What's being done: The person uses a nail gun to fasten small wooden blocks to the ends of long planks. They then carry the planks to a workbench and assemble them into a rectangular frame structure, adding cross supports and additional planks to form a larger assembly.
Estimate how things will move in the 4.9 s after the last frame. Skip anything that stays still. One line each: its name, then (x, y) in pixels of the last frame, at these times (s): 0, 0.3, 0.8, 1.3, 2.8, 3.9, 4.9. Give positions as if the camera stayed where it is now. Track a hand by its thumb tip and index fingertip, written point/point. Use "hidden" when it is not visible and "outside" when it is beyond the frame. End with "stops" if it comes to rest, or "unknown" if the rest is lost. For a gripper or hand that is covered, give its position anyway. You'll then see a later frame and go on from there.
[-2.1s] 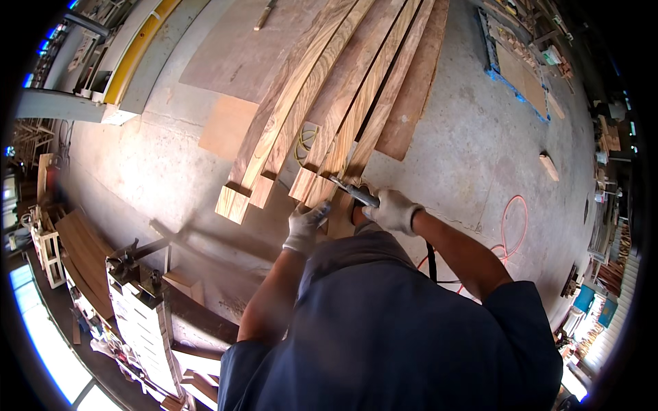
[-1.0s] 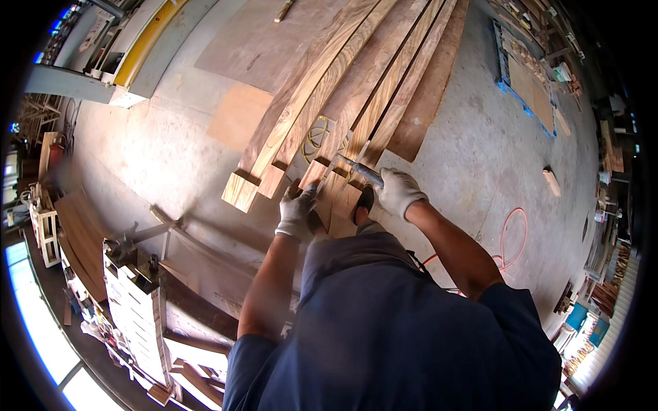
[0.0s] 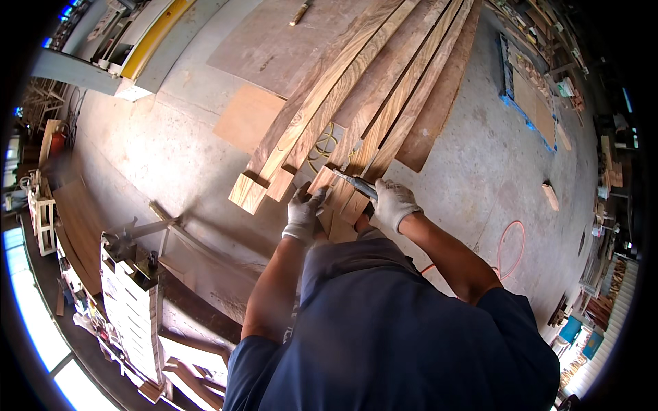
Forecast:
metal pliers with dark handles: (359, 185) (359, 180) (358, 178) (355, 182) (343, 219) (338, 218) (342, 227)
left hand: (321, 190)/(313, 184) (321, 190)/(313, 184) (321, 190)/(313, 184) (322, 190)/(314, 185) (302, 182)/(312, 183) (303, 196)/(313, 191) (306, 198)/(307, 195)
right hand: (375, 199)/(380, 191) (379, 191)/(382, 182) (372, 192)/(380, 189) (368, 198)/(375, 194) (351, 236)/(359, 243) (341, 236)/(349, 238) (354, 242)/(350, 245)

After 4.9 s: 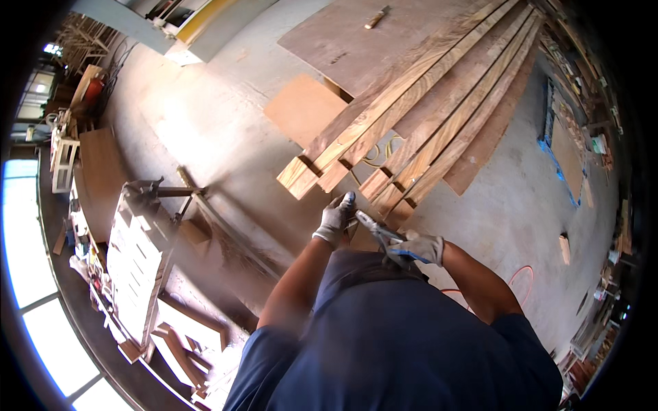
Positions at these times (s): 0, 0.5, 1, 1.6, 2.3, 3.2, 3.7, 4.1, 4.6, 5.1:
metal pliers with dark handles: (381, 232) (412, 211) (406, 208) (410, 210) (414, 216) (357, 214) (342, 218) (343, 222) (343, 219) (330, 226)
long wooden plank with end blocks: (409, 100) (409, 100) (409, 100) (409, 100) (424, 76) (409, 98) (402, 106) stops
left hand: (351, 197)/(350, 195) (299, 182)/(298, 178) (295, 179)/(294, 178) (298, 181)/(305, 179) (304, 179)/(307, 175) (312, 201)/(316, 194) (331, 180)/(334, 181) stops
right hand: (391, 249)/(384, 251) (412, 215)/(401, 225) (404, 217)/(394, 228) (408, 225)/(402, 230) (410, 225)/(404, 231) (359, 234)/(361, 237) (347, 237)/(346, 231) (348, 236)/(358, 227) (346, 233)/(349, 234) (339, 237)/(338, 238)

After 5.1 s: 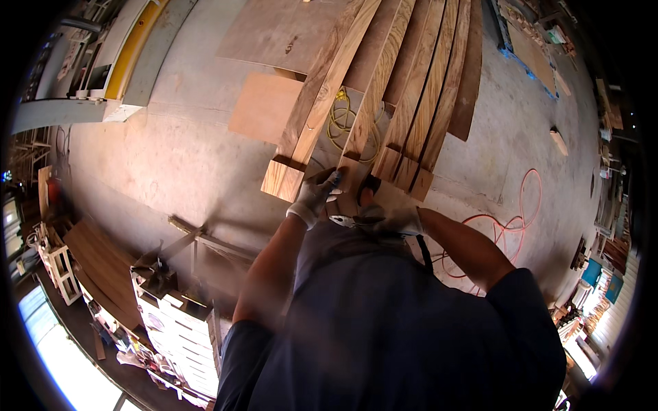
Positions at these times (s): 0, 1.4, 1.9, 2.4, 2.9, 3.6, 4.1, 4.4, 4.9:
metal pliers with dark handles: (357, 221) (371, 205) (375, 203) (378, 174) (380, 184) (378, 172) (369, 178) (380, 178) (399, 179)
long wooden plank with end blocks: (382, 74) (381, 78) (384, 72) (385, 69) (399, 47) (402, 17) (392, 26) (388, 23) (386, 24)
left hand: (338, 173)/(339, 170) (342, 175)/(343, 171) (340, 175)/(341, 172) (340, 174)/(342, 172) (336, 182)/(336, 173) (341, 176)/(343, 172) (332, 175)/(331, 174) (326, 175)/(330, 177) (325, 175)/(326, 178)
right hand: (371, 229)/(368, 228) (383, 210)/(383, 222) (386, 217)/(394, 217) (388, 196)/(403, 199) (389, 192)/(392, 170) (387, 191)/(404, 194) (375, 195)/(387, 203) (369, 203)/(368, 213) (397, 199)/(386, 192)

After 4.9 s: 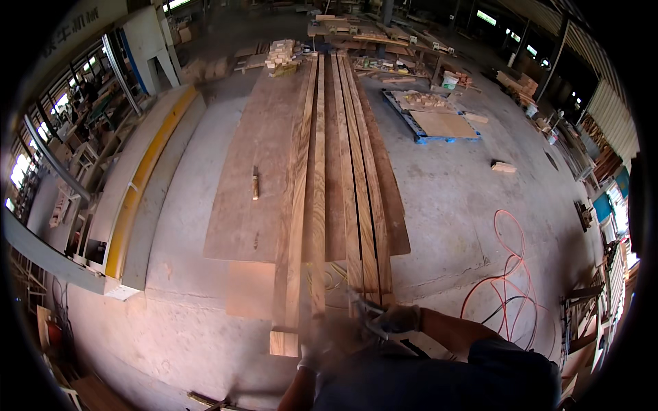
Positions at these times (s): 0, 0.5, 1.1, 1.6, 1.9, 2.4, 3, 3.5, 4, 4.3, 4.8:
metal pliers with dark handles: (368, 309) (440, 319) (442, 320) (474, 332) (467, 326) (459, 281) (468, 272) (471, 277) (472, 265) (472, 262) (466, 272)
long wooden plank with end blocks: (319, 190) (319, 193) (308, 179) (303, 173) (279, 172) stops
left hand: (318, 330)/(320, 332) (323, 331)/(322, 328) (290, 336)/(288, 341) (283, 328)/(280, 336) (295, 318)/(287, 326) (305, 305)/(293, 314) (347, 266)/(321, 270) (361, 268)/(339, 260) stops
right hand: (372, 323)/(363, 322) (432, 324)/(427, 327) (435, 327)/(434, 332) (470, 335)/(469, 338) (464, 329)/(463, 336) (457, 278)/(453, 282) (469, 275)/(467, 279) (468, 280)/(466, 284) (470, 269)/(468, 275) (469, 264)/(469, 273) (464, 275)/(464, 280)

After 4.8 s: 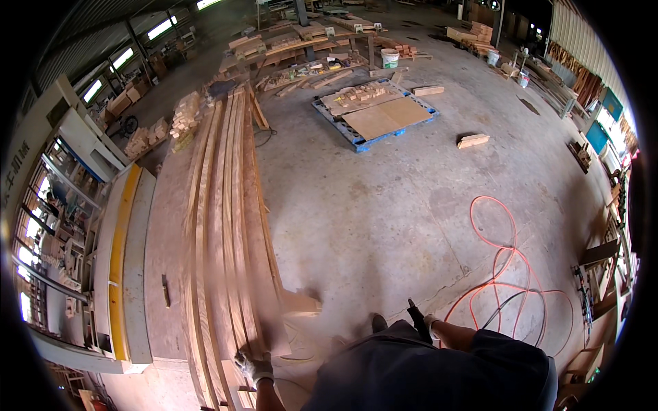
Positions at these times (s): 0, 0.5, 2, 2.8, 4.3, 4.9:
metal pliers with dark handles: (417, 319) (419, 317) (427, 306) (397, 260) (341, 165) (234, 146)
left hand: (268, 356)/(240, 350) (267, 356)/(240, 352) (294, 316)/(278, 310) (255, 264)/(225, 256) (240, 206)/(224, 206) (243, 178)/(221, 185)
right hand: (413, 323)/(416, 326) (414, 327)/(420, 329) (419, 317)/(423, 319) (399, 277)/(403, 278) (348, 178)/(350, 181) (250, 154)/(253, 155)

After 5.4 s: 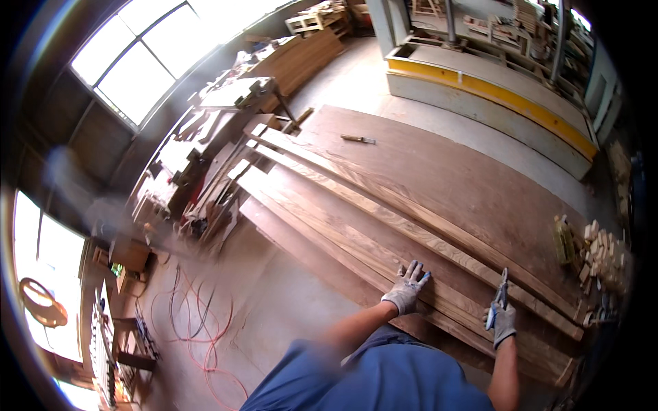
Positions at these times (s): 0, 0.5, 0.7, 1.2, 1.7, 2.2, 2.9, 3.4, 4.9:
metal pliers with dark handles: (501, 295) (518, 251) (517, 232) stops
long wooden plank with end blocks: (378, 267) (378, 267) (378, 267) (378, 267) (378, 267) (378, 267) (378, 267) (378, 267) (402, 299)
long wooden plank with end blocks: (371, 277) (371, 277) (371, 277) (371, 277) (367, 275) (365, 277) (369, 275) (369, 272) (392, 312)
left hand: (422, 311)/(429, 272) (426, 310)/(432, 271) (425, 311)/(432, 272) (415, 311)/(423, 297) (416, 314)/(421, 303) (412, 317)/(417, 305) (419, 319)/(427, 298) (420, 317)/(430, 295) (388, 316)/(407, 288)
right hand: (494, 303)/(496, 303) (516, 246)/(514, 252) (519, 243)/(523, 240) (455, 340)/(467, 325) (463, 345)/(471, 335) (458, 346)/(468, 338) (462, 349)/(474, 336) (462, 347)/(478, 323) (454, 361)/(473, 337)

